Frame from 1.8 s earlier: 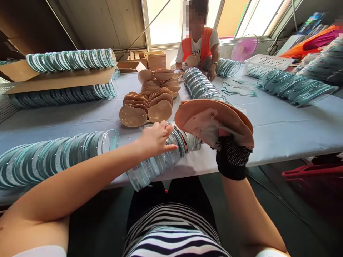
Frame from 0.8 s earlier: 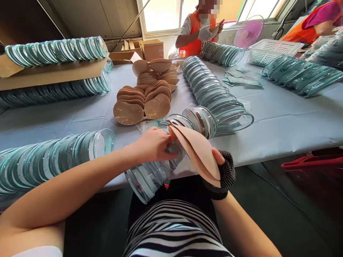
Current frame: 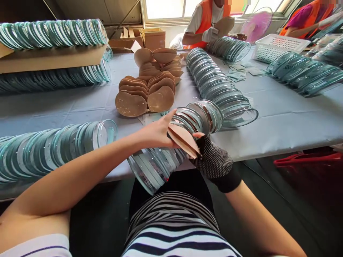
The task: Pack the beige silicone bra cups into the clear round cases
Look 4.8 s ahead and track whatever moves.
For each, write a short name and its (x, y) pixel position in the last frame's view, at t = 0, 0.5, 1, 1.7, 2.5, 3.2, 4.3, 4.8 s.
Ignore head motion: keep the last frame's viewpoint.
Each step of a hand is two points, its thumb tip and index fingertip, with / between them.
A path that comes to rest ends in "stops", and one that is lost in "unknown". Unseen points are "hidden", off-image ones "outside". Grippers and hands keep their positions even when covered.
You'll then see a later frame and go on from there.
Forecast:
beige silicone bra cup pair: (184, 140) (180, 131) (182, 133) (185, 139) hidden hidden hidden hidden
beige silicone bra cup pair: (145, 102) (145, 102) (145, 102) (145, 102) (145, 102) (151, 99) (155, 139) (154, 152)
row of clear round cases: (169, 146) (176, 144) (178, 141) (183, 140) (199, 137) (172, 161) stops
left hand: (180, 146)/(181, 110) (178, 148)/(179, 118) (180, 145)/(184, 141) (181, 148)/(181, 140) (188, 152)/(198, 136) (142, 103)/(144, 102) (153, 120)/(153, 130) (161, 131)/(160, 142)
right hand: (190, 149)/(190, 135) (187, 144)/(185, 139) (190, 140)/(187, 138) (187, 146)/(187, 150) (214, 116)/(222, 104) (177, 89)/(175, 79) unknown

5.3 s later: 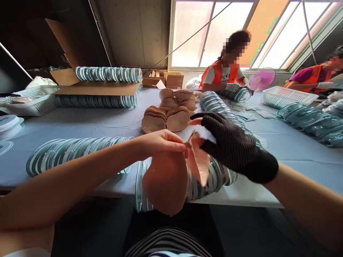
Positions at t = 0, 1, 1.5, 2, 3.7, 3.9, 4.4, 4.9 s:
beige silicone bra cup pair: (173, 175) (163, 165) (167, 152) (144, 132) (146, 130) (145, 129) (149, 133) (146, 114)
small white printed sachet: hidden hidden hidden (174, 144) (168, 140) (179, 143) (153, 136) (149, 126)
left hand: (191, 147)/(187, 158) (182, 132)/(177, 138) unknown

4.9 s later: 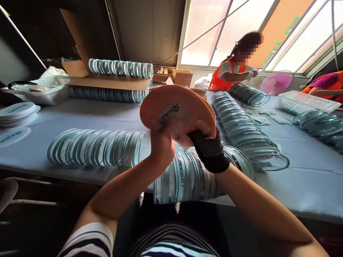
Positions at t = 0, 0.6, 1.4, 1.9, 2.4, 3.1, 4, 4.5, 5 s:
beige silicone bra cup pair: (178, 111) (242, 126) (256, 183) (258, 186) (234, 207) (237, 201) (211, 175) (208, 179) (209, 184)
row of clear round cases: (197, 177) (197, 177) (211, 167) (211, 168) (214, 165) (218, 163) stops
small white printed sachet: (174, 123) (234, 133) (244, 184) (245, 189) (237, 195) (226, 204) (206, 187) hidden hidden
left hand: (176, 118)/(172, 110) (202, 169)/(197, 152) (202, 178)/(212, 173) (206, 187)/(207, 173) (210, 188)/(207, 176) (208, 182)/(205, 171) (203, 183)/(215, 160) (204, 184)/(217, 169) (211, 190)/(201, 177)

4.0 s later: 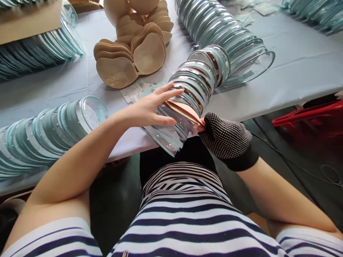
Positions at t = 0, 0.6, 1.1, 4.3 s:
beige silicone bra cup pair: (185, 113) (184, 118) (183, 123) hidden
beige silicone bra cup pair: (132, 64) (132, 64) (132, 64) (147, 126)
row of clear round cases: (188, 94) (187, 94) (188, 96) (194, 102)
left hand: (174, 125)/(184, 93) (175, 125)/(187, 103) (183, 128)/(172, 119) (156, 83)/(149, 102)
right hand: (200, 124)/(202, 119) (187, 126)/(187, 125) (184, 134)/(185, 131) (149, 76)/(150, 88)

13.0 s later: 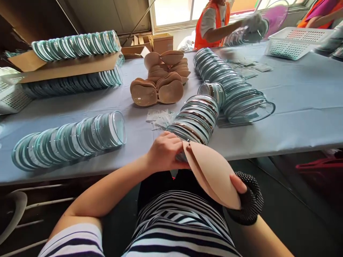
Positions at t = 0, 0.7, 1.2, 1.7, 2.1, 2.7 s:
beige silicone bra cup pair: (212, 173) (192, 152) (193, 150) (187, 146) (188, 147) (182, 141)
row of clear round cases: (194, 120) (197, 127) (201, 124) (210, 126) (208, 123) (204, 123)
left hand: (196, 166)/(182, 153) (186, 167)/(183, 155) (184, 172)/(183, 156) (184, 170)/(185, 153) (190, 166)/(189, 157) (178, 141)/(182, 126)
right hand: (226, 176)/(222, 182) (200, 161)/(194, 140) (200, 155)/(199, 139) (194, 152)/(196, 141) (198, 153)/(196, 148) (195, 149)/(191, 147)

